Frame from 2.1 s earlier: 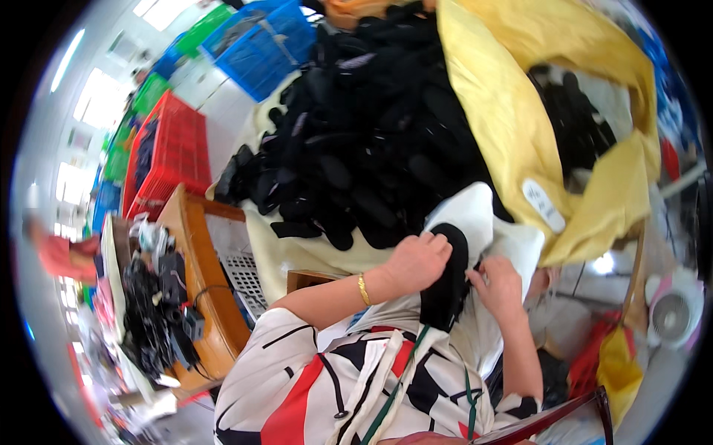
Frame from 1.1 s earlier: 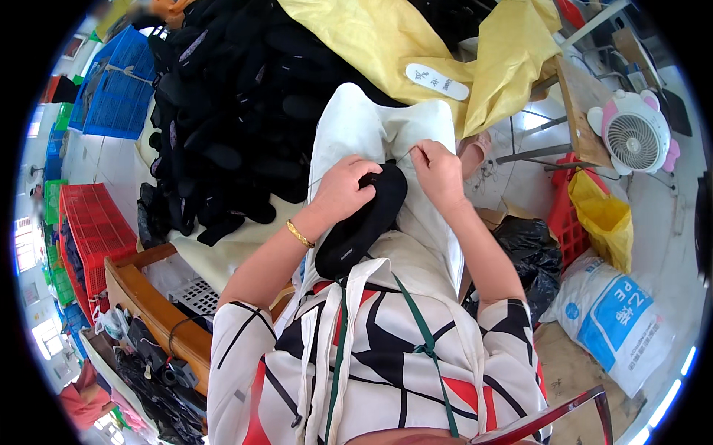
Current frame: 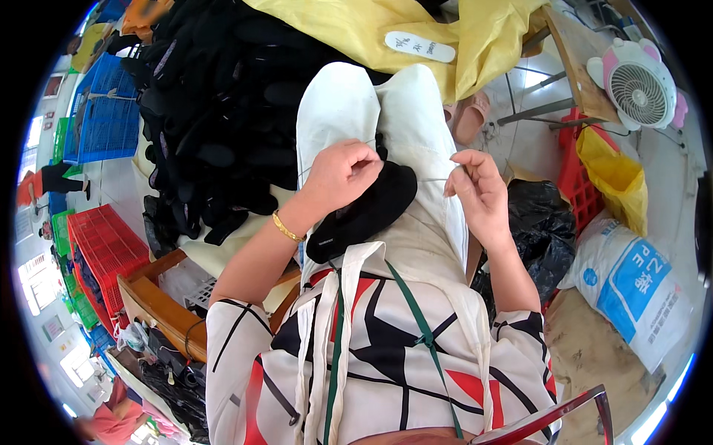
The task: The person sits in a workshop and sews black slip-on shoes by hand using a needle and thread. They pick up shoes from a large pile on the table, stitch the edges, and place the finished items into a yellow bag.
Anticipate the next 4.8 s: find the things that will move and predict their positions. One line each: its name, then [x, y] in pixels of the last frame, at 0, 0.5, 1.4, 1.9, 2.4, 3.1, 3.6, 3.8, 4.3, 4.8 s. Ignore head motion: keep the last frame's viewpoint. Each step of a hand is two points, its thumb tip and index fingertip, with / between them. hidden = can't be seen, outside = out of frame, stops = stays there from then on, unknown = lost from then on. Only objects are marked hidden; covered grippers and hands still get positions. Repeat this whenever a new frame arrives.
sewing needle with thread: [439, 179] [392, 183] [392, 167] [404, 168] [420, 197] [389, 167] [387, 175] [395, 171] [395, 164] [420, 162]
left hand: [381, 170]/[378, 167] [379, 193]/[373, 193] [376, 188]/[372, 190] [384, 185]/[368, 180] [393, 181]/[370, 194] [378, 184]/[376, 181] [376, 187]/[374, 185] [378, 194]/[373, 192] [381, 192]/[378, 191] [380, 179]/[377, 168]
right hand: [452, 175]/[450, 162] [404, 188]/[403, 184] [399, 174]/[402, 173] [415, 169]/[418, 169] [424, 208]/[422, 196] [397, 185]/[398, 182] [393, 176]/[395, 175] [401, 166]/[403, 167] [400, 163]/[400, 164] [425, 151]/[424, 154]

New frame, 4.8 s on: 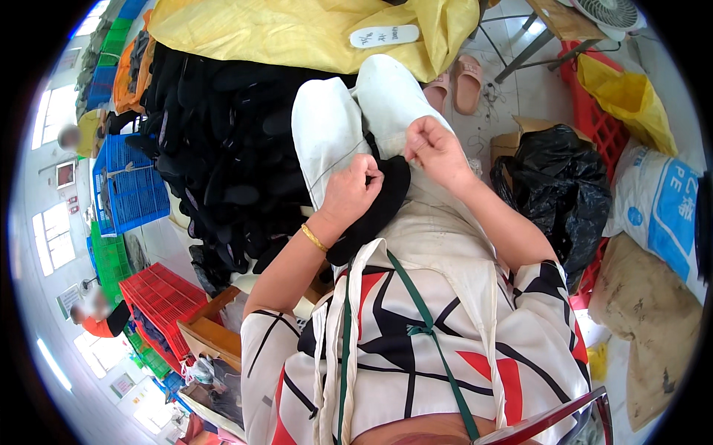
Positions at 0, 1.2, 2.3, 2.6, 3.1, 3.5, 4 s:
small metal thread snips: hidden [395, 220] [397, 160] [396, 172] stops
left hand: [378, 175]/[370, 166] [363, 157]/[364, 165] [369, 161]/[372, 167] stops
right hand: [407, 136]/[408, 139] [393, 220]/[409, 207] [395, 177]/[400, 159] [393, 182]/[401, 167] [391, 180]/[402, 171] stops

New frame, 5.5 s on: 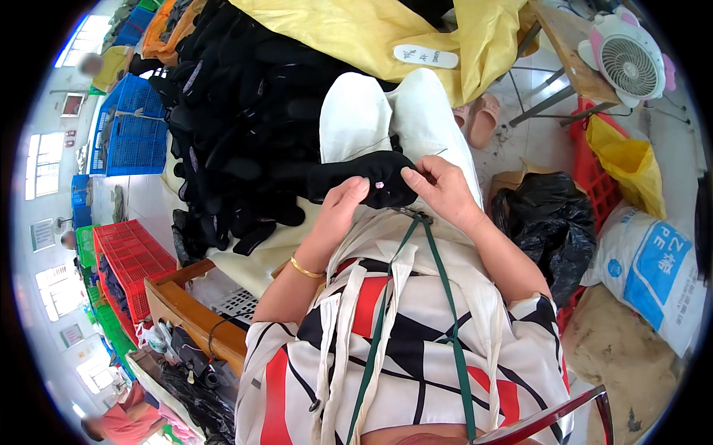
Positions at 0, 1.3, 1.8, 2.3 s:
black slip-on shoe: [363, 180] [380, 161] hidden hidden
sewing needle with thread: [439, 154] hidden hidden [434, 133]
left hand: [374, 191]/[365, 199] [328, 157]/[381, 155] [342, 161]/[357, 161] [401, 159]/[398, 158]
right hand: [406, 174]/[419, 178] [397, 131]/[399, 151] [446, 2]/[432, 15] [439, 151]/[436, 149]

